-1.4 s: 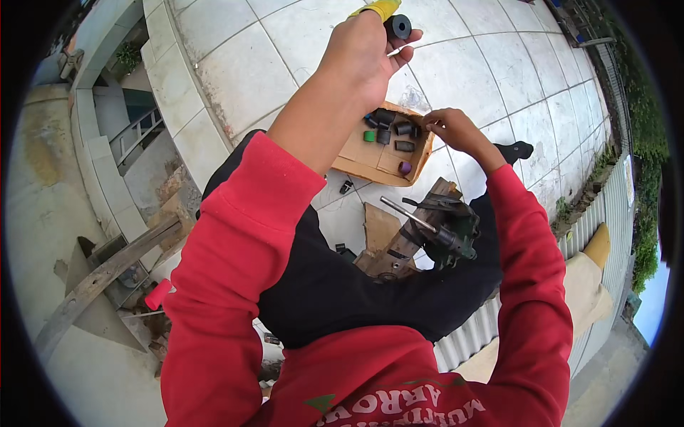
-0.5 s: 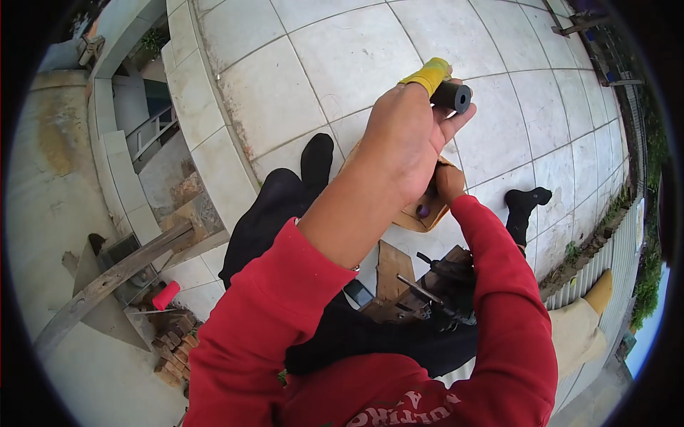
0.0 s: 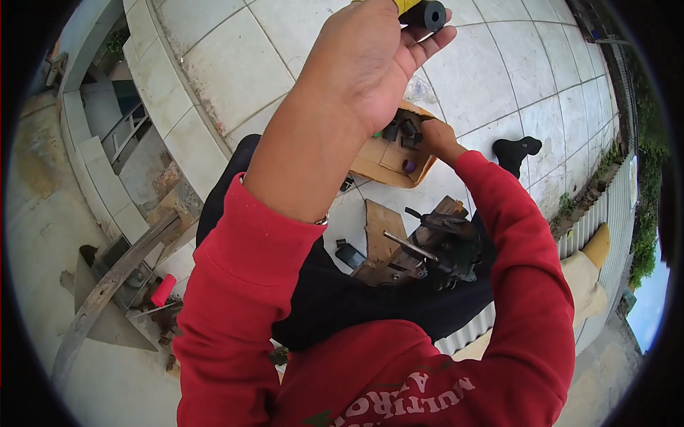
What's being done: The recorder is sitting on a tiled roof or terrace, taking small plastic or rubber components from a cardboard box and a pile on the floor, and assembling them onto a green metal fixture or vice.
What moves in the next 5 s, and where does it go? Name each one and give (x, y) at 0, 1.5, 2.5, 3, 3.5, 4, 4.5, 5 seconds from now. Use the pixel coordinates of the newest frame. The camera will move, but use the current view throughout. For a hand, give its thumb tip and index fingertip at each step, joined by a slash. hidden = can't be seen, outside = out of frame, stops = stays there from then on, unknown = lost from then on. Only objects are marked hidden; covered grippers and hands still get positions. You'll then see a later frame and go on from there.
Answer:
long black rubber roller: (423, 15) outside outside (448, 88) (406, 170) (370, 234) (383, 235) (391, 240)
black rubber roller: (423, 121) (390, 230) (413, 238) (433, 256) stops
left hand: outside outside outside (449, 67)/(452, 40) (441, 93)/(440, 89) (434, 9)/(428, 30) (432, 11)/(425, 31) (439, 13)/(426, 30)
right hand: (422, 144)/(427, 136) (396, 246)/(392, 223) (407, 251)/(407, 227) (456, 175)/(467, 132) (440, 112)/(448, 79) (387, 238)/(376, 206) (398, 242)/(384, 214) (402, 243)/(392, 220)

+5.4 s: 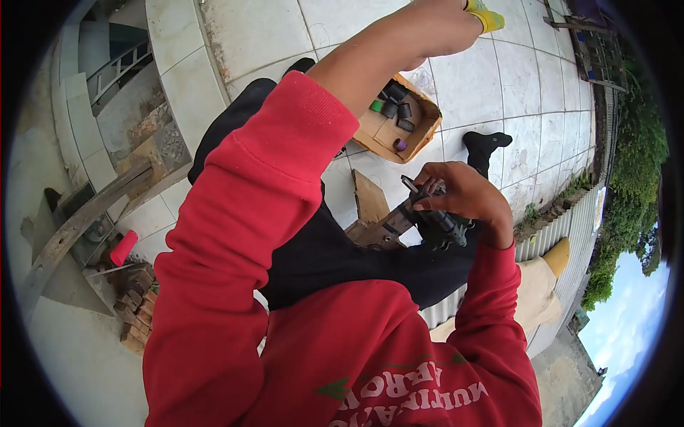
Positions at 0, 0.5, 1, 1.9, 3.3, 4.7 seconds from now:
black rubber roller: hidden hidden hidden hidden (400, 177) (413, 187)
left hand: (494, 18)/(469, 23) (498, 16)/(477, 24) outside outside outside outside
right hand: (419, 206)/(419, 184) (450, 124)/(441, 122) (409, 113)/(403, 107) (390, 98)/(390, 101) (411, 193)/(393, 178) (481, 236)/(489, 231)

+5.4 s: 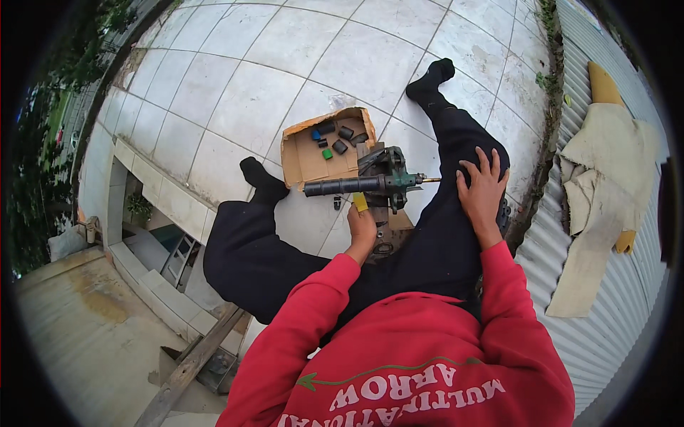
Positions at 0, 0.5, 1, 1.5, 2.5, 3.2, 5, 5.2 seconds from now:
small metal nut: hidden hidden hidden (351, 240) (301, 177) hidden hidden hidden
left hand: (360, 203)/(365, 203) (361, 206)/(362, 207) (363, 206)/(365, 208) (327, 220)/(328, 208) (332, 185)/(325, 173) stops
right hand: (462, 173)/(465, 164) (442, 207)/(442, 202) (388, 244)/(386, 233) (359, 246)/(354, 233) (309, 174)/(298, 171) (308, 184)/(306, 180) (308, 188)/(307, 180) (308, 192)/(310, 177)

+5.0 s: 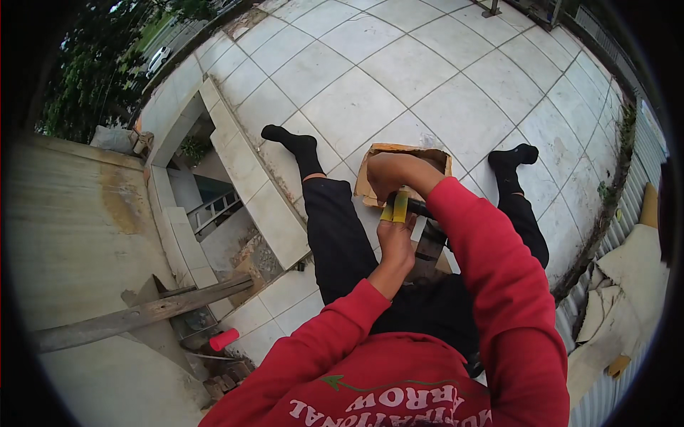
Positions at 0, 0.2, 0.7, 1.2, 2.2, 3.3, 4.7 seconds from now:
right hand: (382, 201)/(382, 193) (380, 203)/(387, 192) (380, 202)/(382, 192) (379, 195)/(383, 191) (375, 196)/(382, 194) (368, 198)/(372, 191) (367, 198)/(366, 196)

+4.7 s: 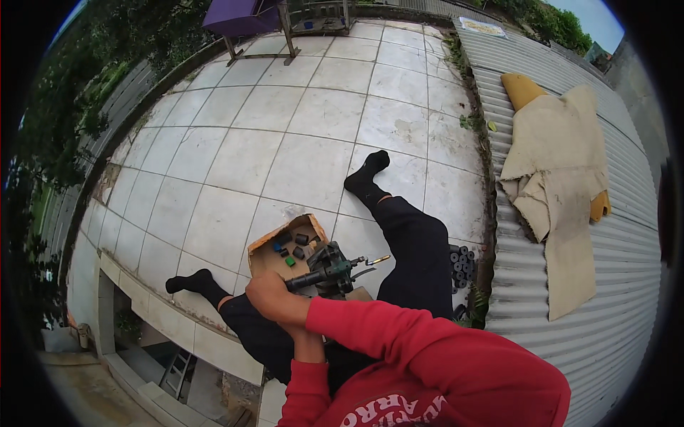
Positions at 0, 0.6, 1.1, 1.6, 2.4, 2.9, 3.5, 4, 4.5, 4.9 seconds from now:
left hand: (293, 293)/(290, 289) (298, 289)/(289, 284) (308, 298)/(298, 294) (285, 310)/(285, 296) (247, 329)/(234, 322) (254, 330)/(240, 324) (243, 337)/(239, 332) stops
right hand: (263, 298)/(262, 297) (267, 294)/(268, 294) (270, 295)/(269, 298) (274, 322)/(268, 313) (452, 303)/(451, 295) (441, 319)/(448, 308) (443, 316)/(455, 304) (448, 317)/(455, 314) (439, 312)/(442, 309) (446, 310)/(448, 307)

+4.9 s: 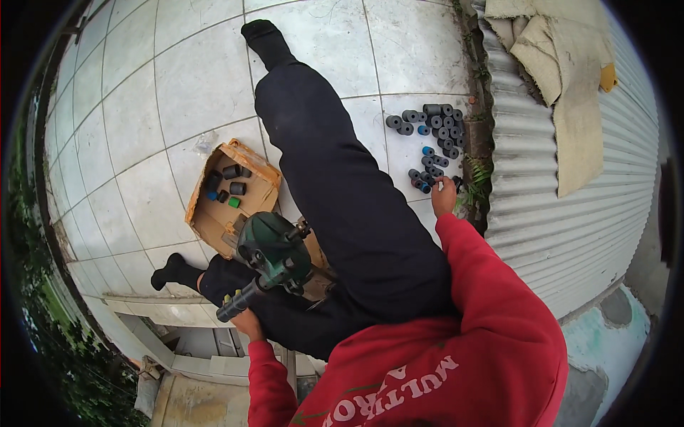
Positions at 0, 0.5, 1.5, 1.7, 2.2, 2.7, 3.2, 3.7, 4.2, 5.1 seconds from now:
purple-ended roller: (439, 186) (430, 193) (433, 171) (435, 171) (439, 162) (438, 160) (443, 162) stops
right hand: (436, 183)/(438, 178) (423, 198)/(429, 189) (426, 172)/(435, 168) (429, 171)/(439, 166) (436, 163)/(439, 155) (437, 167)/(438, 157) (440, 179)/(444, 169) (429, 173)/(435, 164) (443, 178)/(449, 170) (432, 180)/(437, 187)

